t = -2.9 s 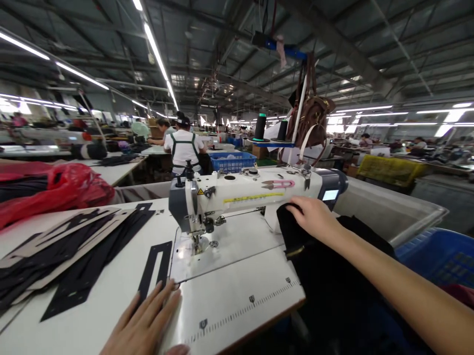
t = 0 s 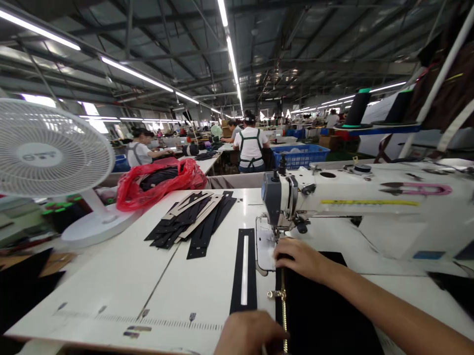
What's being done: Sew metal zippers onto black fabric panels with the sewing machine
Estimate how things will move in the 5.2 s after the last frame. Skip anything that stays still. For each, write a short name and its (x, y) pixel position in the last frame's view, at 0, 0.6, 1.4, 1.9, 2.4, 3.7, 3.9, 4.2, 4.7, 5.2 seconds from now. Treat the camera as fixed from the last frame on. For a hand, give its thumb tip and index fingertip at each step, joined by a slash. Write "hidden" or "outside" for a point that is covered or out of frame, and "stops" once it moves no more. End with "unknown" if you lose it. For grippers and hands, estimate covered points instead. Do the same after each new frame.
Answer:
black fabric panel with metal zipper: (322, 311) (329, 302) (312, 295) (321, 294) (323, 292) (326, 298) (321, 291) (316, 281) (319, 286) (323, 284)
black slotted zipper facing strip: (245, 269) (245, 269) (245, 269) (245, 269) (246, 254) (251, 306) (254, 293) (256, 284) (285, 291) (282, 283)
left hand: (298, 343)/(287, 297) (306, 340)/(287, 255) (306, 329)/(282, 251) (285, 290)/(278, 278) (279, 341)/(271, 273) (246, 270)/(257, 267) (242, 273)/(255, 269) (245, 273)/(259, 262) (277, 268)/(283, 259) (275, 267)/(283, 256)
right hand: (279, 255)/(275, 261) (322, 244)/(329, 246) (305, 268)/(303, 241) (298, 279)/(288, 254) (297, 279)/(284, 257) (294, 281)/(283, 257) (297, 285)/(284, 260) (298, 287)/(284, 258) (300, 285)/(284, 254) (294, 285)/(281, 255)

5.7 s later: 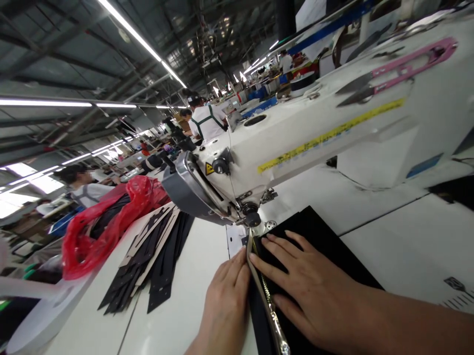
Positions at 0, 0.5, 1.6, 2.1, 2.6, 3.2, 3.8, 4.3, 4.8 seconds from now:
black fabric panel with metal zipper: (315, 276) (314, 273) (298, 244) (297, 243) (301, 249) (299, 241) (298, 242) (293, 225) (290, 214)
black slotted zipper facing strip: (265, 296) (267, 291) (264, 268) (264, 267) (269, 273) (267, 263) (266, 269) (263, 250) (259, 236)
left hand: (246, 276)/(256, 258) (249, 273)/(257, 256) (254, 249)/(259, 240) (254, 248)/(260, 240) (252, 250)/(257, 245) (253, 245)/(257, 241) (254, 260)/(260, 252) (251, 242)/(255, 243) (248, 249)/(254, 238)
right hand: (274, 295)/(251, 258) (284, 283)/(251, 259) (283, 259)/(251, 238) (283, 259)/(251, 238) (283, 259)/(253, 239) (277, 249)/(250, 231) (282, 262)/(250, 244) (273, 244)/(245, 224) (266, 245)/(254, 235)

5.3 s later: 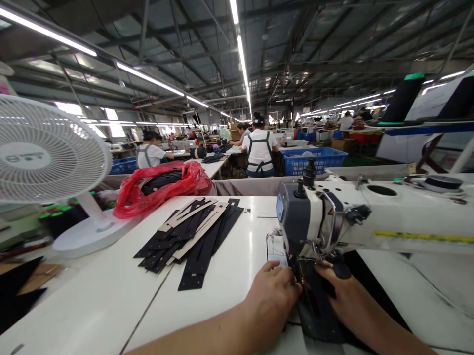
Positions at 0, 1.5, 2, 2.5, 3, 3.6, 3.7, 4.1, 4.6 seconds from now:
black fabric panel with metal zipper: (355, 286) (362, 298) (363, 294) (358, 288) (353, 280) (355, 273) (352, 271) (354, 270) (356, 269)
black slotted zipper facing strip: (313, 291) (308, 295) (308, 291) (307, 289) (308, 283) (306, 276) stops
left hand: (298, 301)/(302, 291) (308, 328)/(315, 323) (305, 315)/(310, 317) (309, 316)/(314, 313) (308, 305)/(309, 302) (297, 291)/(304, 288) (296, 291)/(303, 288) (297, 284)/(300, 284) (293, 284)/(297, 283)
right hand: (318, 281)/(306, 277) (341, 333)/(311, 313) (339, 323)/(311, 313) (334, 332)/(312, 314) (332, 308)/(308, 302) (324, 294)/(305, 278) (324, 289)/(305, 277) (322, 282)/(303, 271) (321, 280)/(307, 273)

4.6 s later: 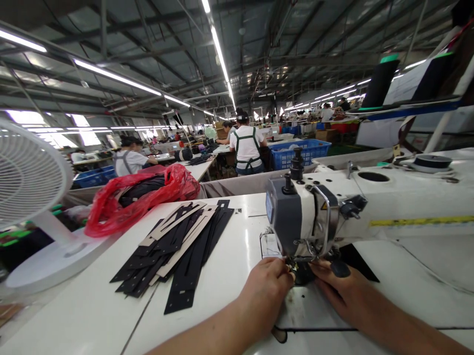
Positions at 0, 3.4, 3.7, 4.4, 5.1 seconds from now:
black fabric panel with metal zipper: (352, 259) (424, 352) outside outside (381, 354)
black slotted zipper facing strip: (300, 271) (346, 278) (332, 276) (349, 277) (355, 273)
left hand: (291, 283)/(295, 281) outside/(404, 353) (295, 298)/(298, 286) (294, 289)/(297, 290) (297, 287)/(298, 287)

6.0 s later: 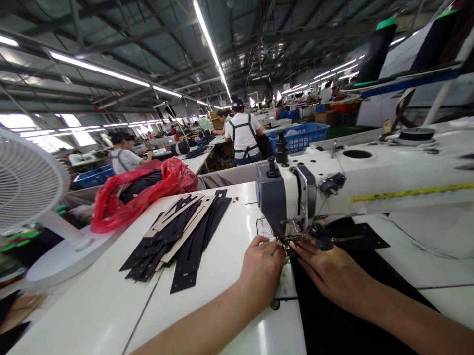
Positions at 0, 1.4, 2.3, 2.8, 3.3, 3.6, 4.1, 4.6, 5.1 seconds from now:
black fabric panel with metal zipper: (355, 301) (350, 302) (348, 304) (352, 300) (354, 298) (352, 309) (354, 313) (357, 324) (356, 315)
black slotted zipper facing strip: (341, 239) hidden (328, 272) (306, 303) (308, 305) (310, 313) (307, 307) (310, 319) (312, 312)
left hand: (287, 253)/(285, 260) (305, 315)/(318, 300) (295, 261)/(299, 261) (286, 297)/(288, 305) (290, 284)/(289, 285) (290, 284)/(290, 283) (284, 275)/(288, 271) (290, 274)/(296, 268) (290, 274)/(295, 268)
right hand: (303, 257)/(289, 248) (363, 275)/(334, 266) unknown

